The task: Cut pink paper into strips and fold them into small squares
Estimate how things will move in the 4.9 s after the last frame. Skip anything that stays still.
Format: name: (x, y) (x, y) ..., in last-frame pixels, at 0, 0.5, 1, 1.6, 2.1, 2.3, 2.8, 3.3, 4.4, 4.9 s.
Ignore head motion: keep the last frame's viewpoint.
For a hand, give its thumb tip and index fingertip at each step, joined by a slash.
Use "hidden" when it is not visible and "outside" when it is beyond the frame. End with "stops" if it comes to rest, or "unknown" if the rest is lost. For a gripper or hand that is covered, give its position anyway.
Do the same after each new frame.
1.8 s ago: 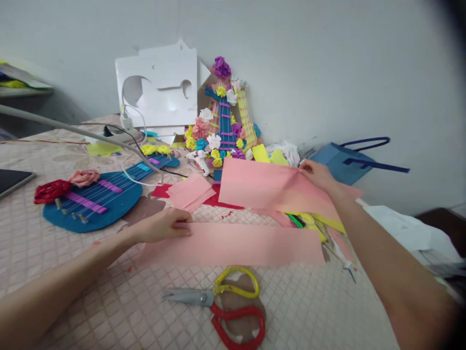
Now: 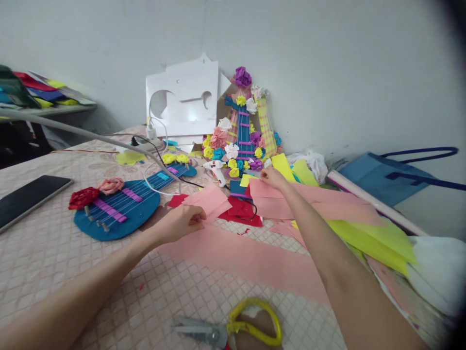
long pink paper strip: (237, 255) (237, 255) (236, 249) (230, 237) (238, 240) (240, 241) (230, 253) (237, 257) (218, 238) (215, 234)
left hand: (201, 225)/(204, 222) (197, 224)/(201, 225) (204, 227)/(204, 228) (192, 208)/(193, 208) (216, 247)/(226, 238) (223, 251)/(227, 254) (196, 237)/(199, 243) (207, 262)/(223, 253) (219, 251)/(232, 228) (225, 289)/(241, 281)

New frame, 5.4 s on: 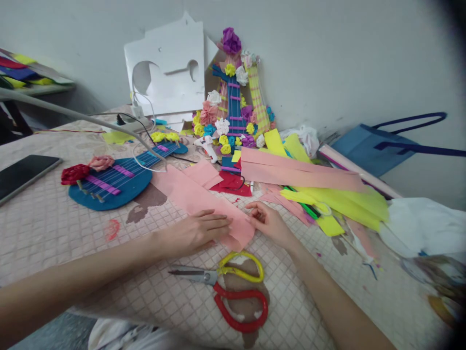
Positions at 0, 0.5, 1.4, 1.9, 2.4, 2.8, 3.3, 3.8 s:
left hand: (216, 241)/(235, 234) (217, 250)/(231, 249) (202, 230)/(217, 224) (230, 228)/(237, 225) (243, 239)/(241, 239) (221, 204)/(223, 207) (209, 192)/(212, 193) (201, 179)/(203, 182)
right hand: (248, 219)/(246, 211) (251, 224)/(252, 220) (257, 218)/(257, 208) (257, 213)/(260, 216) (256, 214)/(258, 216) (254, 214)/(257, 217) stops

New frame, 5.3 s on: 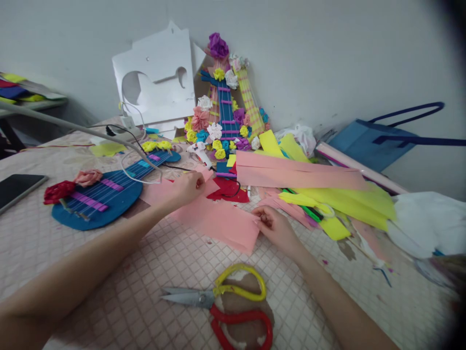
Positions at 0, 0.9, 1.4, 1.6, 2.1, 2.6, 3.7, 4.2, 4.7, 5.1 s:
long pink paper strip: (204, 215) (204, 214) (207, 215) (204, 214) (197, 216) (192, 229) (190, 228) (190, 230) stops
red and yellow scissors: (221, 300) (221, 300) (221, 300) (221, 300) (221, 300) (222, 303) (283, 221) stops
left hand: (203, 186)/(203, 189) (204, 178)/(203, 181) (214, 199)/(217, 198) (202, 224)/(210, 217) (186, 235)/(194, 239) (186, 219)/(190, 217) (191, 208)/(191, 208) (216, 221)/(218, 204) (212, 229)/(216, 223) (193, 257)/(207, 249)
right hand: (258, 222)/(253, 216) (257, 221)/(252, 215) (259, 216)/(256, 211) (257, 219)/(254, 212) (254, 221)/(251, 211) (239, 272)/(238, 267) (289, 228)/(292, 222) (262, 226)/(260, 221) (251, 220)/(248, 210) (250, 221)/(246, 213)

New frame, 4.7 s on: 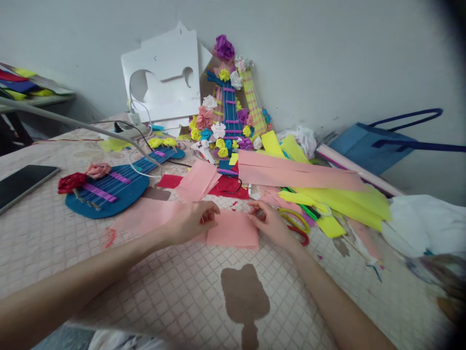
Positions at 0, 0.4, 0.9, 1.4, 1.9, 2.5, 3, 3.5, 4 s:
left hand: (213, 222)/(218, 217) (196, 246)/(209, 239) (125, 217)/(126, 215) (175, 224)/(174, 221) (212, 218)/(210, 216) (213, 213)/(214, 213) (212, 213)/(213, 213) (229, 272)/(242, 241) (234, 267)/(249, 237)
right hand: (251, 216)/(248, 206) (249, 217)/(246, 209) (222, 253)/(211, 234) (250, 222)/(242, 211) (258, 220)/(254, 211) (259, 221)/(254, 211) (246, 263)/(241, 231) (248, 271)/(248, 233) (264, 274)/(261, 242)

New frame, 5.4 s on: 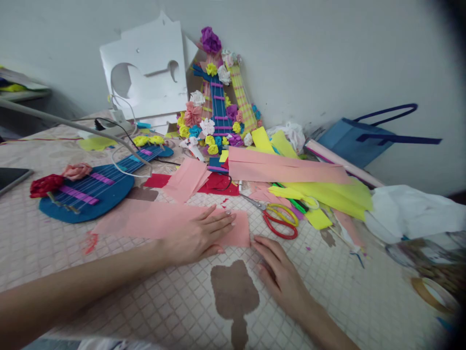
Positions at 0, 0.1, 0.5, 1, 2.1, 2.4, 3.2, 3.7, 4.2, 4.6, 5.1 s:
long pink paper strip: (175, 221) (175, 221) (175, 221) (175, 229) (186, 211) (197, 208) (200, 222) (193, 239) (202, 256) (200, 248) (203, 260)
left hand: (225, 251)/(238, 228) (220, 262)/(233, 238) (203, 291)/(222, 259) (184, 238)/(197, 222) (213, 190)/(205, 193) (215, 181)/(208, 180) (213, 186)/(217, 174) (207, 179)/(215, 182) (216, 212)/(214, 213) (208, 212)/(205, 212) (205, 224)/(207, 217)
right hand: (261, 264)/(252, 243) (262, 262)/(254, 243) (251, 222)/(243, 215) (237, 215)/(241, 216) (226, 208)/(224, 205) (231, 199)/(231, 195) (236, 202)/(240, 184) (246, 196)/(241, 196) (237, 184)/(237, 191) (221, 227)/(225, 206) (221, 231)/(227, 205)

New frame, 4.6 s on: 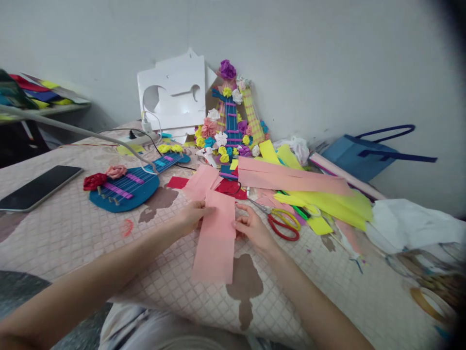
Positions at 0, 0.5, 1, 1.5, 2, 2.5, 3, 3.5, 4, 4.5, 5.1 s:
long pink paper strip: (216, 236) (219, 247) (223, 249) (221, 249) (223, 226) stops
left hand: (222, 210)/(218, 210) (220, 219)/(219, 215) (207, 253)/(217, 255) (210, 251)/(218, 253) (216, 221)/(215, 216) (211, 216)/(214, 201) (212, 215)/(215, 199) (213, 215)/(216, 200) (212, 216)/(217, 206) (215, 216)/(216, 214) (214, 225)/(219, 221)
right hand: (232, 223)/(235, 207) (231, 227)/(237, 207) (245, 276)/(236, 266) (243, 284)/(237, 288) (237, 215)/(240, 219) (234, 220)/(234, 205) (234, 222)/(235, 205) (234, 223)/(234, 206) (234, 223)/(233, 207) (233, 223)/(226, 215) (233, 223)/(227, 215)

